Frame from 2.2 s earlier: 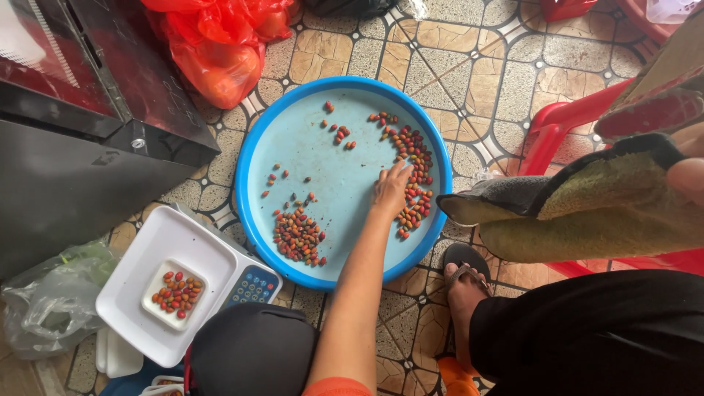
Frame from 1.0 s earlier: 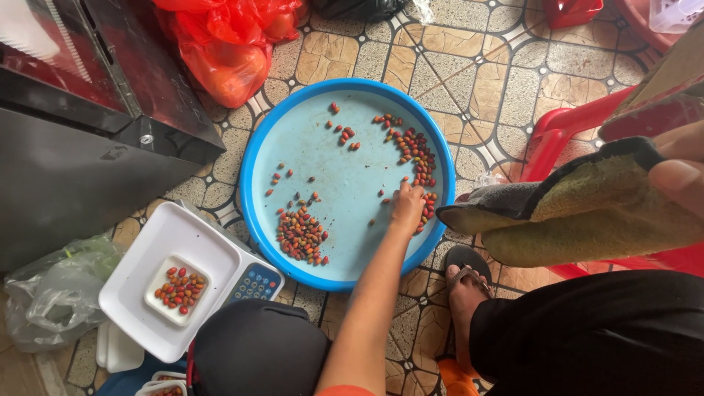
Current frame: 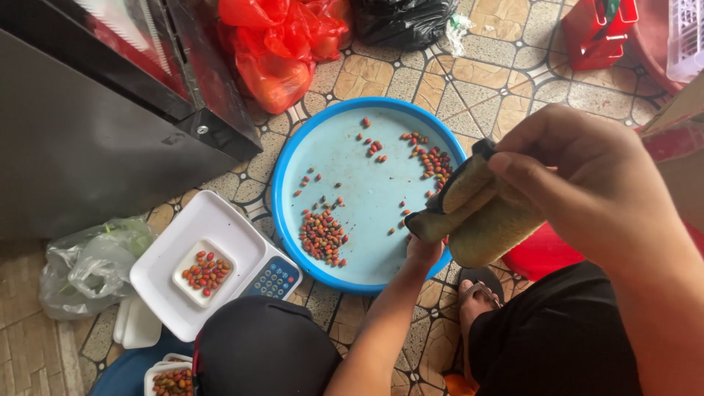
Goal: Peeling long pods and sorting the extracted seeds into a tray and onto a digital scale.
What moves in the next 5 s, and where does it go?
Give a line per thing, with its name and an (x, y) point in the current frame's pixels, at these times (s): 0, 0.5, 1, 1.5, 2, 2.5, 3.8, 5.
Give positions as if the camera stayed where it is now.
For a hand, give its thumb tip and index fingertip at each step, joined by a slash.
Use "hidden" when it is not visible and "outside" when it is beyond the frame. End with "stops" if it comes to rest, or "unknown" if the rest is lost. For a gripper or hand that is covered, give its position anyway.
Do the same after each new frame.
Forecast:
olive cloth with black trim: (475, 211) (404, 214) (345, 213) (333, 254) (348, 254) (373, 263) (330, 244) (339, 247)
left hand: (436, 231)/(433, 224) (399, 227)/(401, 228) (329, 222)/(329, 210) (314, 223)/(314, 214) (329, 223)/(326, 216) (359, 227)/(349, 218) (306, 232)/(307, 213) (325, 221)/(316, 208)
right hand: (501, 158)/(508, 168) (409, 147)/(411, 156) (334, 168)/(336, 166) (316, 231)/(305, 228) (332, 205)/(329, 204) (361, 208)/(356, 205) (309, 212)/(313, 213) (310, 207)/(312, 206)

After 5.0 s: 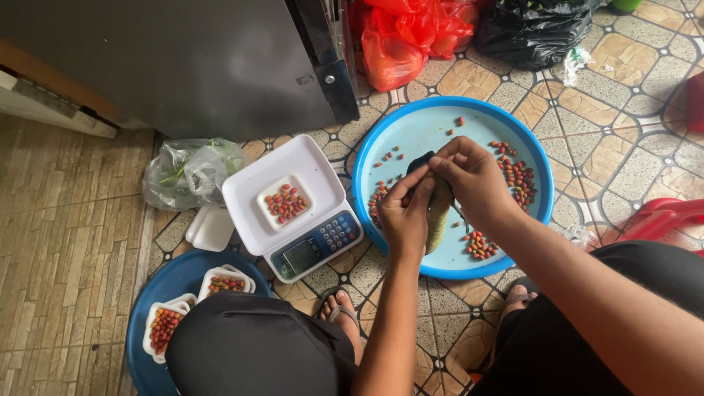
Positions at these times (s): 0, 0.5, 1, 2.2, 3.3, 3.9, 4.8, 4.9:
olive cloth with black trim: (438, 205) (430, 208) (431, 206) (435, 219) (437, 214) (432, 208) (424, 214) (424, 214)
left hand: (433, 179)/(427, 166) (355, 185)/(350, 183) (293, 201)/(295, 205) (422, 182)/(427, 172) (420, 178)/(422, 165) (426, 181)/(419, 168) (404, 182)/(404, 173) (408, 180)/(408, 170)
right hand: (426, 161)/(427, 161) (440, 161)/(440, 158) (444, 161)/(451, 163) (418, 175)/(416, 172) (425, 164)/(423, 163) (415, 164)/(416, 165) (408, 171)/(409, 169) (407, 174)/(407, 170)

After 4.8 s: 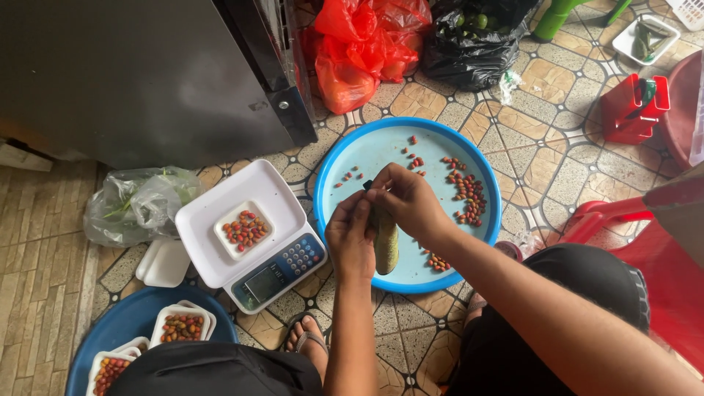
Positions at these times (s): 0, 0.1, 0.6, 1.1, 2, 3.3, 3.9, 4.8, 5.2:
olive cloth with black trim: (385, 233) (385, 233) (389, 234) (392, 236) (387, 244) (376, 232) (389, 233) (433, 233) (411, 248)
left hand: (364, 203)/(363, 194) (368, 201)/(367, 191) (374, 203)/(372, 192) (383, 205)/(377, 194) (361, 206)/(360, 204) (255, 267)/(249, 250) (255, 250)/(241, 235) (410, 221)/(410, 204) (399, 215)/(404, 211)
right hand: (365, 193)/(367, 191) (365, 196)/(365, 192) (369, 195)/(368, 193) (373, 191)/(370, 190) (379, 204)/(374, 200) (385, 190)/(389, 193) (402, 193)/(408, 199) (435, 197)/(435, 193) (400, 218)/(400, 208)

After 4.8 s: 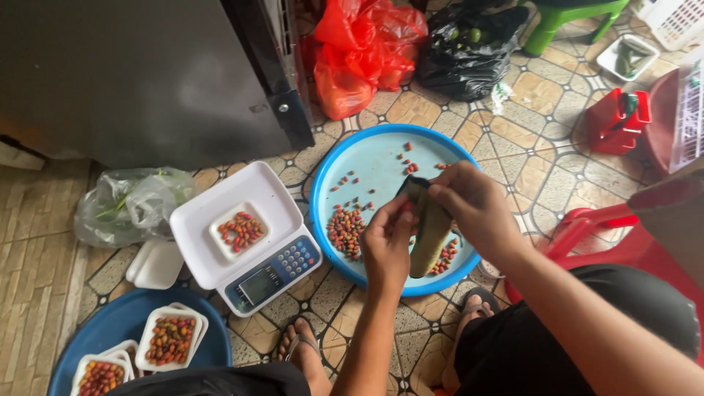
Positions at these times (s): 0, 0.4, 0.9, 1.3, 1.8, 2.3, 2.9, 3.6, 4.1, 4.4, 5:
olive cloth with black trim: (429, 225) (407, 239) (409, 228) (412, 228) (408, 231) (414, 231) (423, 208) (419, 206) (452, 176) (482, 151) (546, 166)
handful of red seeds: (406, 208) (404, 214) (401, 222) (401, 207) (404, 206) (407, 204) (241, 227) hidden hidden hidden hidden
left hand: (407, 214)/(407, 197) (397, 208)/(401, 203) (397, 208)/(399, 201) (403, 209)/(403, 203) (410, 208)/(403, 197) (408, 212)/(406, 200) (239, 228)/(236, 224) (244, 248)/(238, 226) (300, 231)/(300, 216) (381, 247)/(386, 241) (410, 249)/(416, 252)
right hand: (431, 190)/(431, 186) (398, 209)/(397, 199) (405, 192)/(401, 189) (405, 196)/(401, 190) (405, 196)/(402, 191) (414, 192)/(410, 192) (452, 165)/(451, 161) (451, 163)/(450, 158) (496, 130)/(500, 128) (545, 110)/(543, 107) (615, 132)/(606, 125)

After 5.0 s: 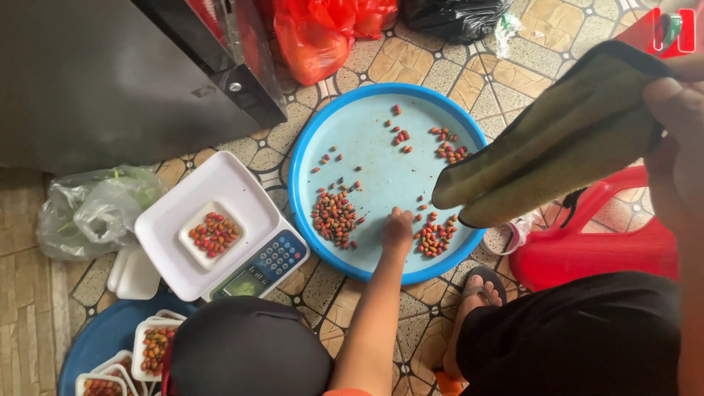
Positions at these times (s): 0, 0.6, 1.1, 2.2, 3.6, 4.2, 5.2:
olive cloth with black trim: (556, 137) (559, 133) (559, 142) (540, 140) (429, 193) (402, 209) (389, 216)
left hand: (404, 219)/(411, 220) (426, 208)/(442, 199) (432, 227)/(436, 222) (448, 240)/(450, 230) (398, 177)/(399, 161) (386, 188)/(388, 178) (378, 187)/(371, 174)
right hand: (653, 89)/(640, 79) (658, 97)/(655, 90) (653, 102)/(664, 88) (602, 104)/(596, 96) (433, 156)/(427, 144) (393, 170)/(377, 163) (374, 178)/(363, 175)

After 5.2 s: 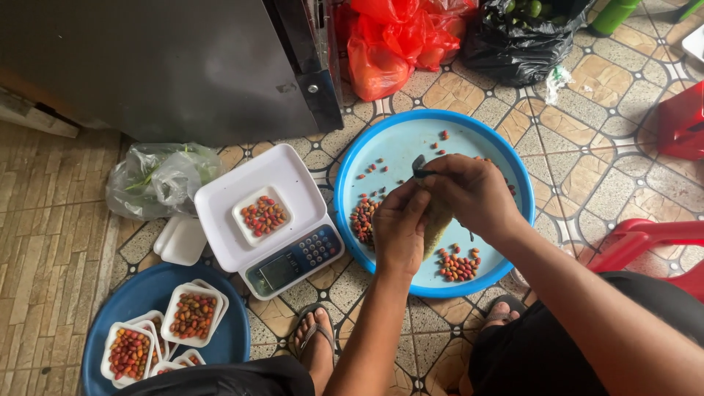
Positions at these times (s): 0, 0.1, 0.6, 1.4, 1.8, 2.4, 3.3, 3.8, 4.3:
olive cloth with black trim: (437, 215) (440, 208) (440, 203) (424, 208) (428, 206) (427, 208) (422, 204) (421, 218) (424, 222)
handful of red seeds: hidden hidden hidden hidden (272, 225) (271, 210) (348, 184) (375, 188) (414, 193)
left hand: (432, 186)/(426, 173) (429, 188)/(422, 171) (429, 187)/(425, 172) (316, 215)/(309, 204) (269, 225)/(263, 220) (280, 219)/(264, 206) (348, 193)/(351, 176) (411, 186)/(404, 175) (414, 196)/(413, 186)
right hand: (428, 179)/(418, 174) (435, 168)/(426, 165) (435, 167)/(426, 163) (457, 156)/(456, 154) (461, 154)/(463, 155) (458, 161)/(458, 159) (442, 162)/(439, 157) (415, 185)/(411, 179) (420, 183)/(413, 178)

